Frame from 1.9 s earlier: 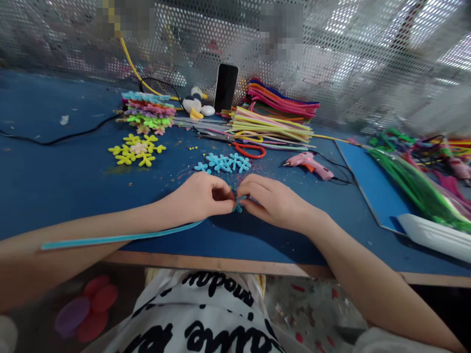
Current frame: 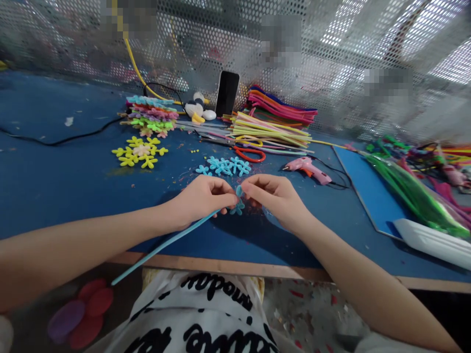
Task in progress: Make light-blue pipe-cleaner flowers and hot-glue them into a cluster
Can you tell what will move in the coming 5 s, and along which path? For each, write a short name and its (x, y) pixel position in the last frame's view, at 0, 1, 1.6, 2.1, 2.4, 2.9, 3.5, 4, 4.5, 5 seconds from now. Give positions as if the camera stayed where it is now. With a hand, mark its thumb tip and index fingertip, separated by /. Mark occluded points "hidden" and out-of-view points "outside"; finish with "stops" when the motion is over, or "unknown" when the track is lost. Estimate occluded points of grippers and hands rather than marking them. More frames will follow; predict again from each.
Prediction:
light-blue pipe cleaner: (180, 235) (233, 246) (255, 241) (296, 251) (292, 251) (288, 236) (291, 232) (236, 234) (215, 225) (215, 223)
left hand: (239, 200)/(233, 203) (241, 188)/(237, 188) (247, 190)/(241, 190) (243, 189)/(234, 188) (244, 194)/(238, 196) (243, 190)/(234, 197) (243, 190)/(235, 197) (248, 191)/(239, 198) (251, 198)/(240, 203) (250, 200)/(236, 208)
right hand: (241, 186)/(241, 195) (239, 191)/(236, 194) (241, 189)/(239, 197) (237, 193)/(242, 201) (241, 194)/(241, 201) (243, 187)/(244, 198) (250, 184)/(247, 192) (249, 193)/(245, 190) (245, 195)/(246, 193) (241, 197)/(247, 194)

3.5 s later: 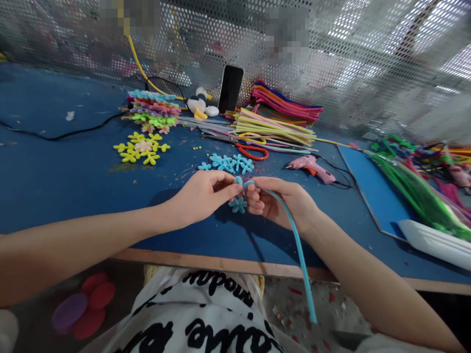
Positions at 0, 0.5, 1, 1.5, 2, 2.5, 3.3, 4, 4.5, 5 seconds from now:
light-blue pipe cleaner: (295, 231) (240, 232) (218, 223) (218, 221) (218, 225) (216, 221) (215, 231) (217, 225) (241, 205) (242, 197)
left hand: (246, 188)/(238, 195) (252, 189)/(242, 196) (255, 196)/(243, 201) (254, 199)/(239, 206) (258, 212)/(241, 214) (259, 209)/(240, 215) (255, 218)/(236, 217) (251, 222)/(237, 224) (235, 212)/(229, 215) (245, 204)/(234, 209)
right hand: (255, 182)/(251, 190) (253, 191)/(249, 189) (249, 194)/(250, 191) (244, 195)/(250, 192) (247, 205)/(246, 196) (253, 208)/(249, 203) (249, 209)/(247, 206) (252, 213)/(247, 212) (246, 212)/(244, 219) (248, 196)/(252, 210)

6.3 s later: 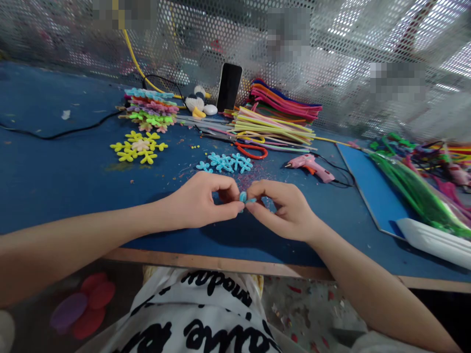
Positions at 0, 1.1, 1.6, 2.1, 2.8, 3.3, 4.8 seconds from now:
light-blue pipe cleaner: (243, 198) (240, 188) (242, 182) (245, 181) (226, 206) (211, 210) (217, 209)
left hand: (241, 207)/(233, 210) (249, 198)/(237, 203) (248, 198)/(240, 195) (245, 192)/(238, 188) (248, 197)/(239, 198) (240, 189)/(239, 192) (239, 194)/(238, 189)
right hand: (248, 205)/(249, 207) (257, 171)/(246, 200) (248, 177)/(247, 188) (249, 175)/(248, 192) (245, 181)/(249, 197) (245, 181)/(242, 190) (249, 183)/(247, 185)

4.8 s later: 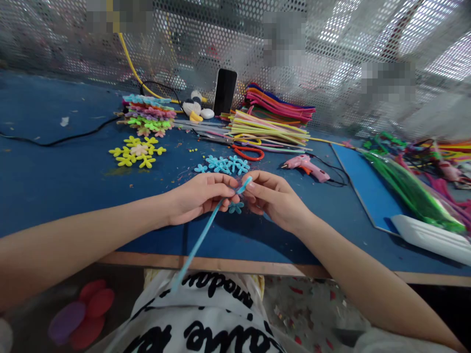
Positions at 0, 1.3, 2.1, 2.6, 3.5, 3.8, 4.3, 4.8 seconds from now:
light-blue pipe cleaner: (216, 211) (237, 181) (222, 211) (232, 216) (268, 216) (268, 218) (266, 217) (237, 192)
left hand: (237, 195)/(236, 190) (239, 188)/(231, 175) (243, 184)/(237, 186) (242, 189)/(235, 191) (237, 189)/(230, 192) (241, 189)/(232, 190) (245, 191)/(237, 193) (241, 191)/(236, 194)
right hand: (245, 184)/(244, 186) (236, 190)/(236, 189) (239, 185)/(240, 195) (239, 186)/(240, 198) (237, 187)/(237, 192) (237, 187)/(238, 189) (238, 194)/(243, 202) (233, 199)/(234, 206)

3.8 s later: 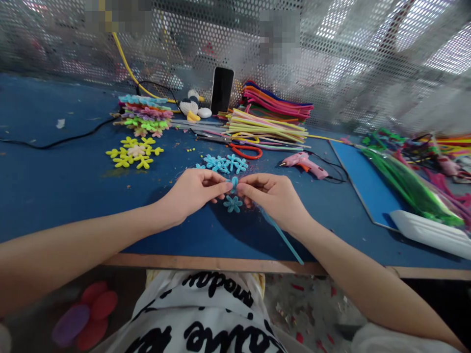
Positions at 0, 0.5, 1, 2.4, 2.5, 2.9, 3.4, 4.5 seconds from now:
light-blue pipe cleaner: (266, 216) (264, 216) (236, 191) (261, 197) (259, 199) (259, 196) (256, 197) (221, 211)
left hand: (239, 188)/(230, 189) (243, 189)/(236, 192) (239, 189)/(235, 192) (240, 181)/(228, 193) (241, 184)/(230, 194) (243, 190)/(234, 196) (242, 186)/(233, 195) (249, 202)/(232, 207)
right hand: (235, 186)/(236, 188) (236, 192)/(242, 200) (231, 198)/(233, 205) (243, 182)/(239, 191) (244, 183)/(240, 190) (247, 180)/(242, 188) (248, 184)/(244, 186) (243, 197)/(243, 186)

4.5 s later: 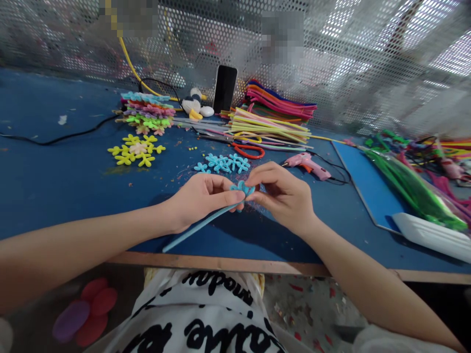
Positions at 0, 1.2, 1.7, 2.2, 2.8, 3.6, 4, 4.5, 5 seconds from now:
light-blue pipe cleaner: (223, 211) (226, 212) (236, 212) (238, 210) (242, 218) (226, 229) (238, 220) (238, 214) (241, 222)
left hand: (252, 202)/(234, 207) (240, 200)/(234, 209) (248, 204)/(239, 206) (249, 201)/(239, 203) (249, 210)/(241, 214) (231, 209)/(228, 210) (242, 212)/(234, 214) (241, 202)/(231, 206) (248, 211)/(239, 215)
right hand: (246, 197)/(245, 186) (248, 201)/(237, 196) (247, 198)/(239, 191) (248, 189)/(242, 191) (247, 206)/(241, 190) (239, 205)/(241, 210) (245, 202)/(252, 213) (251, 184)/(246, 201) (248, 203)/(245, 204)

